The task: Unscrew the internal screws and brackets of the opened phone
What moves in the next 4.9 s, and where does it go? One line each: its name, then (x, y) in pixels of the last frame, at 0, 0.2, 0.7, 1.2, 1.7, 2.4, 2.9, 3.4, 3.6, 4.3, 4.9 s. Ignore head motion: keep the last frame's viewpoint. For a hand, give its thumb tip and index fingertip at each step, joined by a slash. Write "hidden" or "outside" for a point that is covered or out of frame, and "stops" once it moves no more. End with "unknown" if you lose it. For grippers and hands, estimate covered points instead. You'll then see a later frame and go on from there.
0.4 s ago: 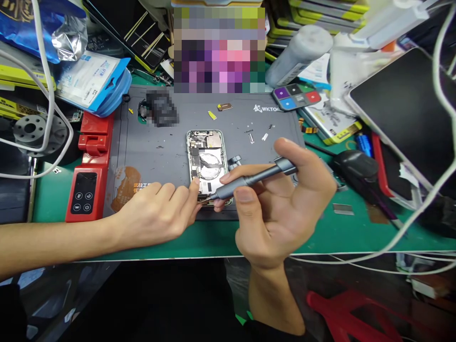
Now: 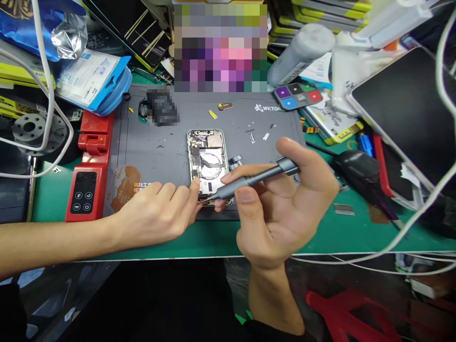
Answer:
grey precision screwdriver: (251, 180) (251, 180) (258, 180) (230, 173) (220, 171) (215, 171) (217, 174) (236, 176) (343, 176) (343, 191) (332, 189)
left hand: (197, 204)/(198, 181) (197, 204)/(198, 181) (197, 205)/(197, 181) (201, 218)/(199, 191) (201, 217)/(196, 194) (201, 214)/(198, 191) (199, 213)/(198, 192) (192, 210)/(193, 191) (175, 195)/(179, 196) (153, 146)/(144, 149) (187, 176)/(180, 174)
right hand: (234, 191)/(283, 147) (234, 191)/(279, 147) (243, 189)/(295, 143) (216, 183)/(256, 147) (212, 186)/(240, 150) (225, 178)/(232, 147) (225, 178)/(232, 150) (224, 185)/(280, 153) (315, 180)/outside (350, 189)/(404, 172) (336, 186)/(389, 169)

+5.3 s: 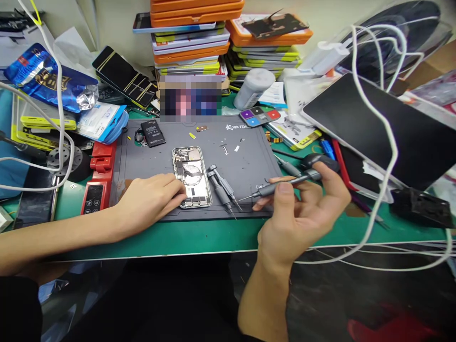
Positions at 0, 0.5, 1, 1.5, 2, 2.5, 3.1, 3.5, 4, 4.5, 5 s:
grey precision screwdriver: (281, 186) (281, 185) (283, 184) (282, 185) (188, 166) (173, 168) (231, 189) (224, 192) (219, 190) (225, 188) (224, 188)
left hand: (184, 195)/(178, 194) (183, 198)/(181, 196) (178, 200)/(175, 199) (184, 209)/(178, 201) (186, 212)/(175, 205) (184, 212)/(173, 208) (186, 211)/(178, 199) (185, 211)/(178, 200) (180, 207)/(178, 201) (182, 207)/(181, 200) (185, 209)/(182, 198)
right hand: (280, 183)/(313, 166) (279, 182)/(311, 166) (280, 183)/(318, 167) (279, 182)/(316, 167) (196, 179)/(188, 180) (181, 176)/(174, 178) (241, 187)/(251, 162) (232, 191)/(240, 166) stops

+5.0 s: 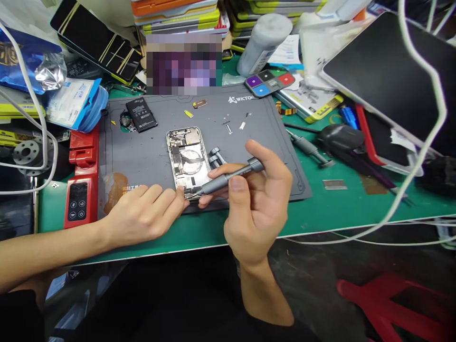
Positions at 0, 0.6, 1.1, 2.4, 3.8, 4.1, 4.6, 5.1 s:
grey precision screwdriver: (228, 178) (227, 178) (239, 180) (194, 182) (191, 181) (190, 181) (197, 182) (206, 180)
left hand: (183, 203)/(178, 191) (182, 203)/(178, 191) (187, 207)/(177, 193) (184, 207)/(177, 193) (178, 203)/(174, 197) (178, 204)/(174, 198) (179, 205)/(176, 191) (188, 222)/(184, 196)
right hand: (236, 179)/(245, 147) (235, 180)/(246, 146) (234, 186)/(279, 147) (205, 187)/(203, 161) (197, 192)/(194, 166) (194, 189)/(191, 163) (199, 191)/(205, 167) (200, 192)/(225, 165)

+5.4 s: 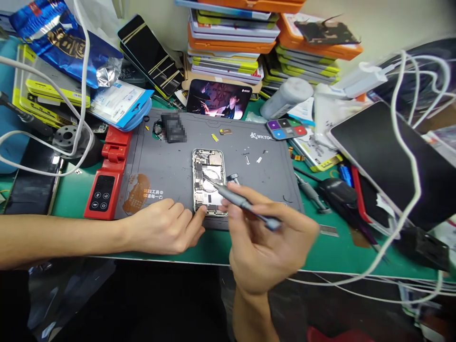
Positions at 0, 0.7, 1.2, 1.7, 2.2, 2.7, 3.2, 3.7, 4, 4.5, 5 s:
grey precision screwdriver: (241, 201) (189, 178) (259, 198) (253, 207) (246, 204) stops
left hand: (203, 229)/(204, 208) (196, 226)/(184, 226) (197, 223)/(202, 208) stops
right hand: (226, 209)/(256, 202) (191, 181)/(173, 175) (269, 200)/(295, 173) (255, 208)/(278, 182) (251, 206)/(270, 180) (255, 208)/(273, 181) (256, 208)/(276, 181) stops

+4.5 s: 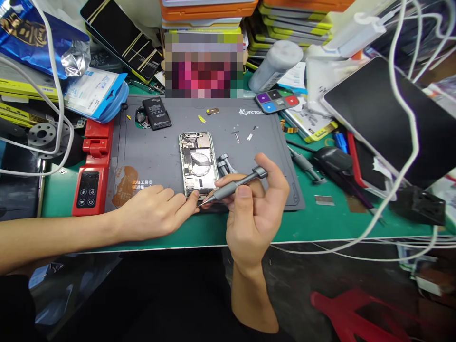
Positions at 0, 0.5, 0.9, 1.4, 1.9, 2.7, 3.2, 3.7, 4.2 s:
grey precision screwdriver: (235, 185) (235, 186) (235, 186) (235, 185) (236, 187) (236, 186) (216, 183) (209, 179) (200, 185)
right hand: (241, 189)/(259, 158) (241, 188)/(260, 157) (241, 189)/(259, 157) (240, 189)/(258, 157) (243, 189)/(261, 157) (243, 188)/(261, 156) (211, 191)/(241, 166) (203, 189)/(223, 164) (211, 189)/(209, 162)

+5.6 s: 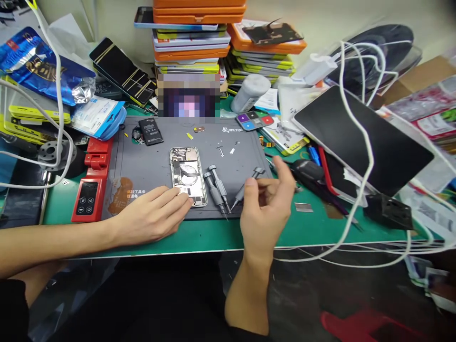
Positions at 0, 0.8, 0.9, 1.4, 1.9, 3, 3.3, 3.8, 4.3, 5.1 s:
grey precision screwdriver: (246, 188) (223, 188) (222, 188) (224, 184) (228, 180) (220, 200) stops
grey precision screwdriver: (219, 186) (219, 186) (219, 186) (219, 186) (219, 186) (219, 186) (215, 189) (216, 180) (220, 155) (222, 186)
grey precision screwdriver: (214, 193) (214, 193) (214, 193) (214, 193) (214, 193) (214, 193) (209, 194) (210, 188) (205, 186) (205, 186)
left hand: (180, 216)/(192, 202) (180, 218)/(190, 204) (180, 218)/(190, 205) (179, 219)/(189, 204) (174, 212)/(188, 204) (175, 210)/(185, 205) (175, 211)/(184, 205) (179, 208)/(181, 206) (179, 205)/(177, 205) (176, 205)/(191, 196)
right hand: (251, 181)/(278, 157) (230, 183)/(222, 174) (229, 184)/(220, 175) (228, 182)/(218, 174) (226, 189)/(220, 179) (209, 182)/(213, 187) (201, 184)/(216, 190) (202, 182)/(209, 184) (236, 138)/(229, 152) (241, 173)/(229, 181)

